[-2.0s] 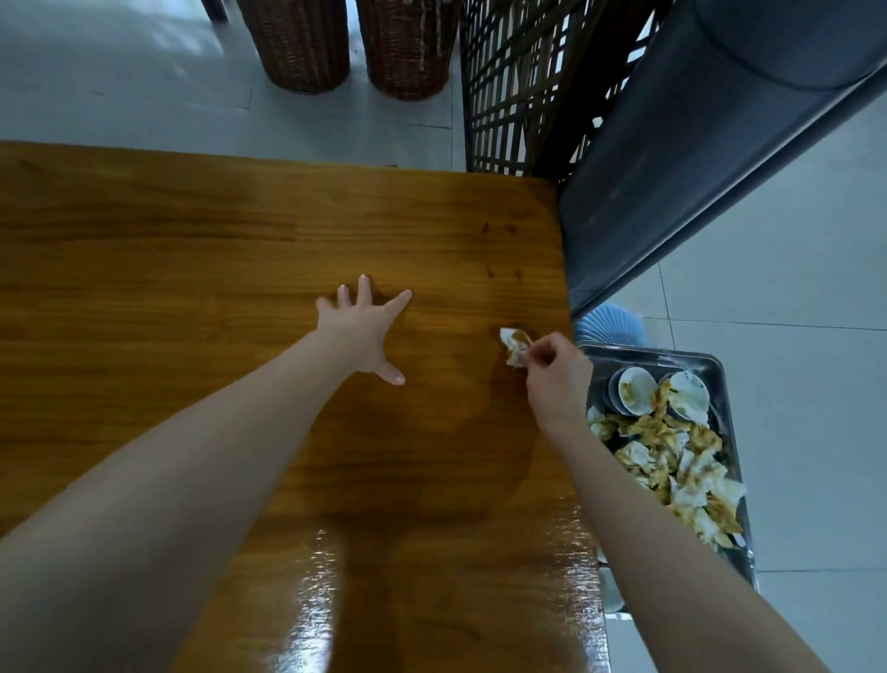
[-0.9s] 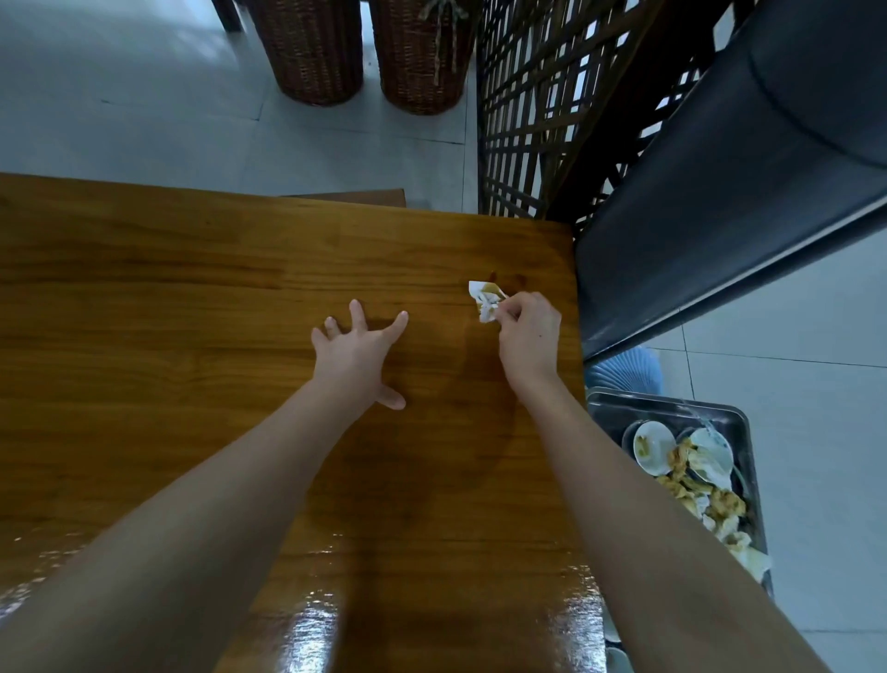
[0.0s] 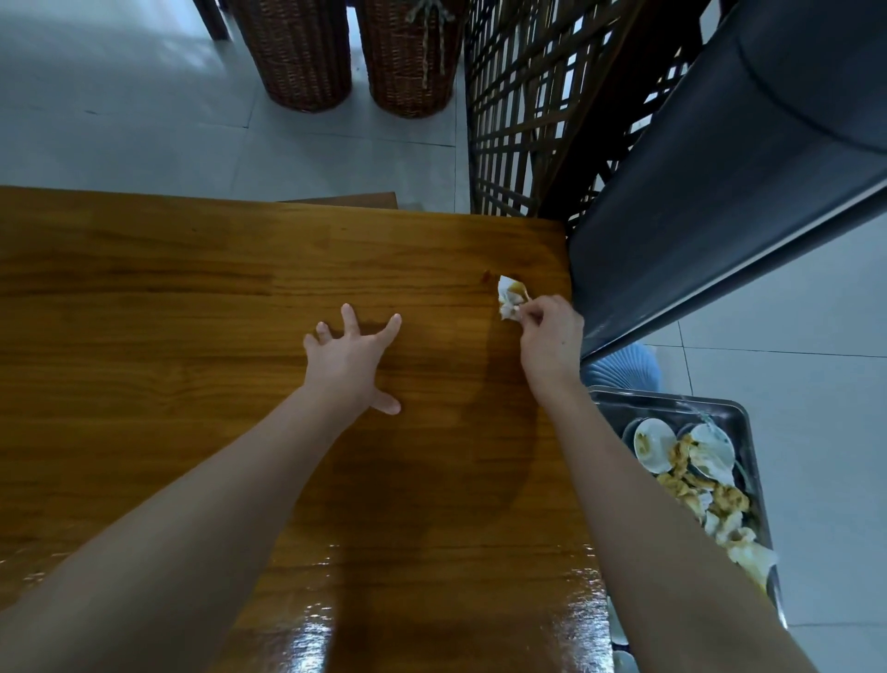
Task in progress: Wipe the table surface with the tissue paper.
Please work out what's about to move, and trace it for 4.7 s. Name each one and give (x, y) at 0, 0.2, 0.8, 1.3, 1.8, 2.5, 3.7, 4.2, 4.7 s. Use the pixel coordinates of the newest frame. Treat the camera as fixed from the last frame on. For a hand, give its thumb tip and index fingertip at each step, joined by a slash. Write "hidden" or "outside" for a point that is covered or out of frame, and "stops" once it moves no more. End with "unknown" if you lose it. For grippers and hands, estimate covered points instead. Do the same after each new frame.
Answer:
small crumpled white tissue: (511, 297) (505, 335) (501, 250) (481, 305) (480, 315) (473, 310) (491, 330) (489, 281) (471, 425)
right hand: (525, 311)/(516, 309) (517, 352)/(508, 351) (509, 261)/(506, 259) (486, 316)/(494, 286) (488, 329)/(467, 297) (484, 322)/(463, 302) (491, 317)/(491, 316) (493, 262)/(490, 264) (478, 424)/(473, 427)

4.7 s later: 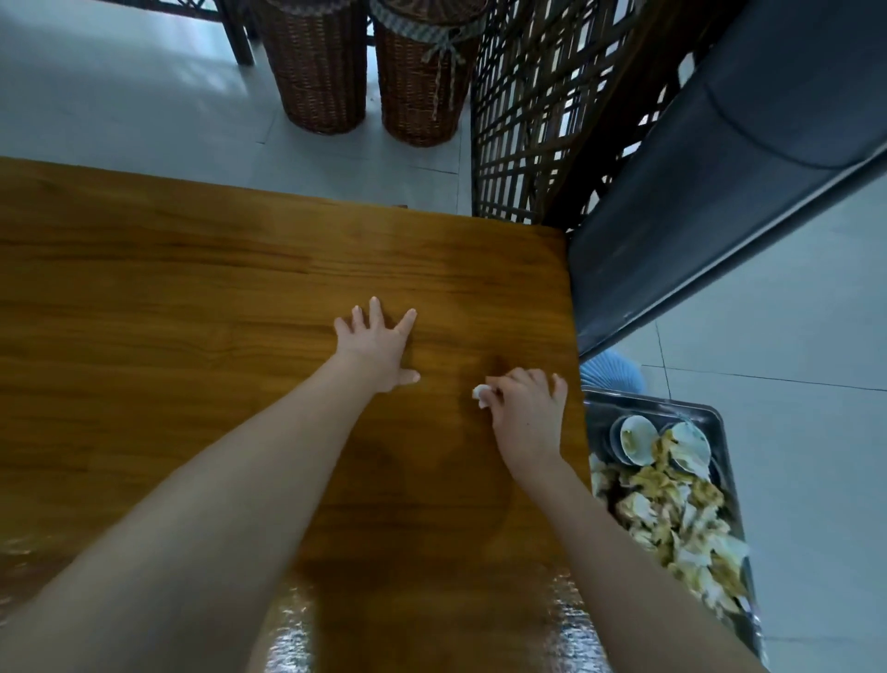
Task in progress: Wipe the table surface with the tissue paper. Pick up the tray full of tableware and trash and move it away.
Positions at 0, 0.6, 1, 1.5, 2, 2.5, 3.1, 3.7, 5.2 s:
small crumpled white tissue: (482, 394) (473, 630) outside outside hidden hidden hidden hidden hidden
left hand: (417, 376)/(412, 303) (361, 563)/(370, 482) (385, 647)/(398, 553) outside/(517, 599) outside/(748, 638) (777, 650)/(764, 570) (803, 607)/(773, 535) outside/(868, 649) outside
right hand: (488, 393)/(484, 396) (484, 652)/(475, 660) outside outside outside outside outside outside (807, 432)/(765, 411)

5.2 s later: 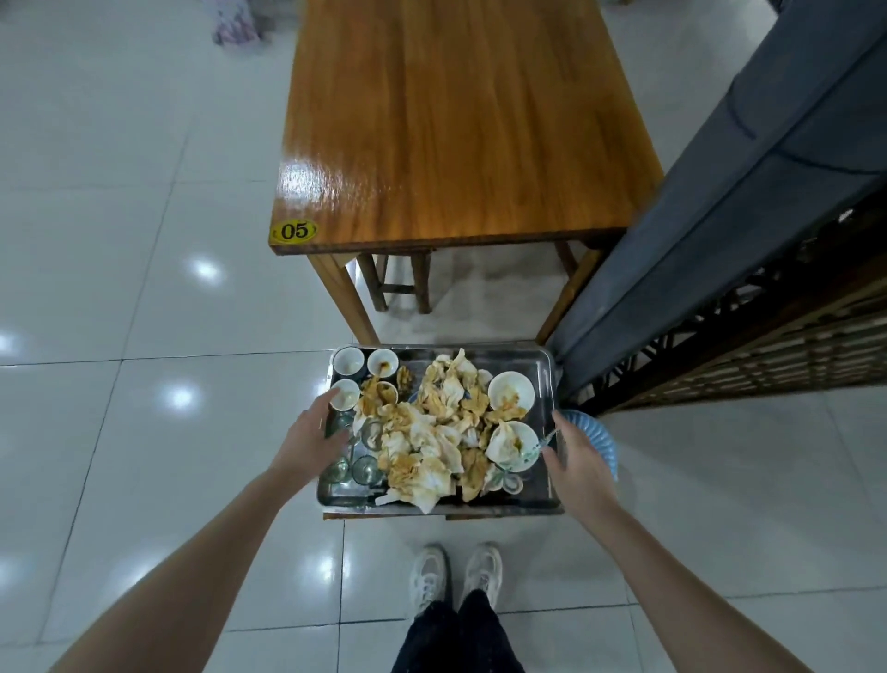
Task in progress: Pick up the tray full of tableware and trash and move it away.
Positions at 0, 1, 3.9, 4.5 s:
metal tray of tableware and used tissues: (438, 427) (438, 424) outside outside
left hand: (348, 429)/(339, 389) (327, 430)/(322, 396) outside outside
right hand: (543, 447)/(555, 412) (543, 434)/(551, 401) outside unknown

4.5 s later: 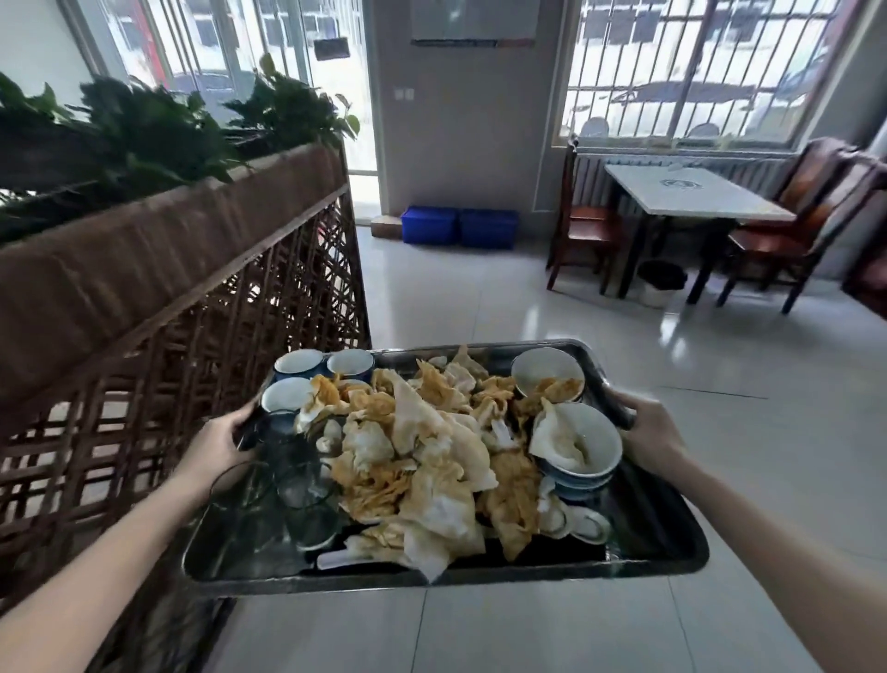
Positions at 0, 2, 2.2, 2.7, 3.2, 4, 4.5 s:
metal tray of tableware and used tissues: (441, 458) (501, 171) (498, 166) (497, 156) (495, 153) (496, 146) (495, 160)
left hand: (260, 457)/(252, 407) (456, 161)/(452, 157) (460, 150)/(456, 152) (465, 146)/(463, 145) (464, 148)/(464, 141) (469, 143)/(469, 136) (469, 156)/(470, 150)
right hand: (594, 432)/(598, 388) (549, 169)/(552, 160) (543, 168)/(546, 159) (535, 155)/(538, 149) (527, 150)/(531, 145) (525, 146)/(527, 141) (521, 161)/(524, 156)

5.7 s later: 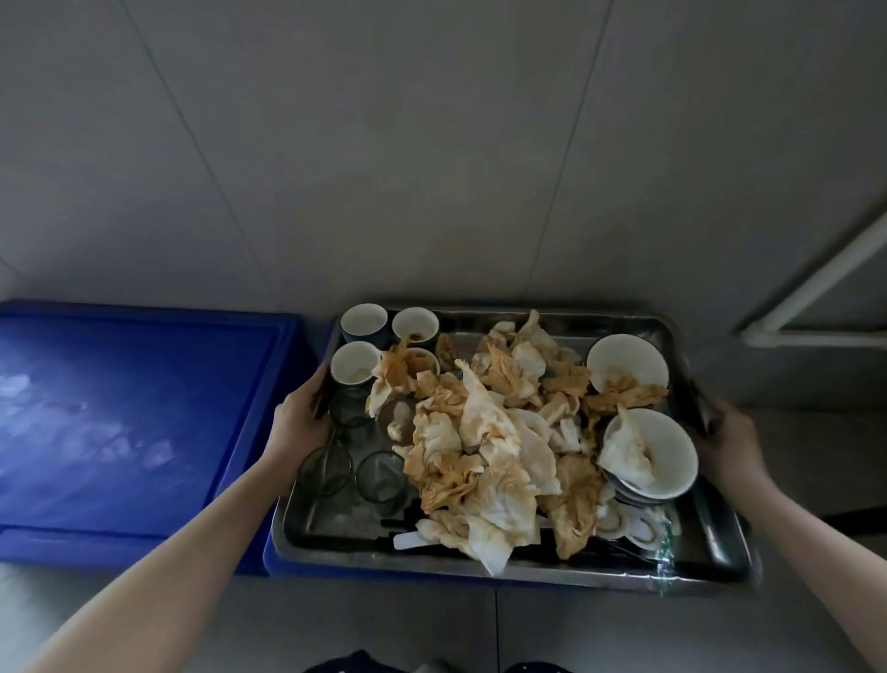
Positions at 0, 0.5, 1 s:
right hand: (669, 425)/(684, 387) (646, 421)/(663, 382) (643, 423)/(658, 381)

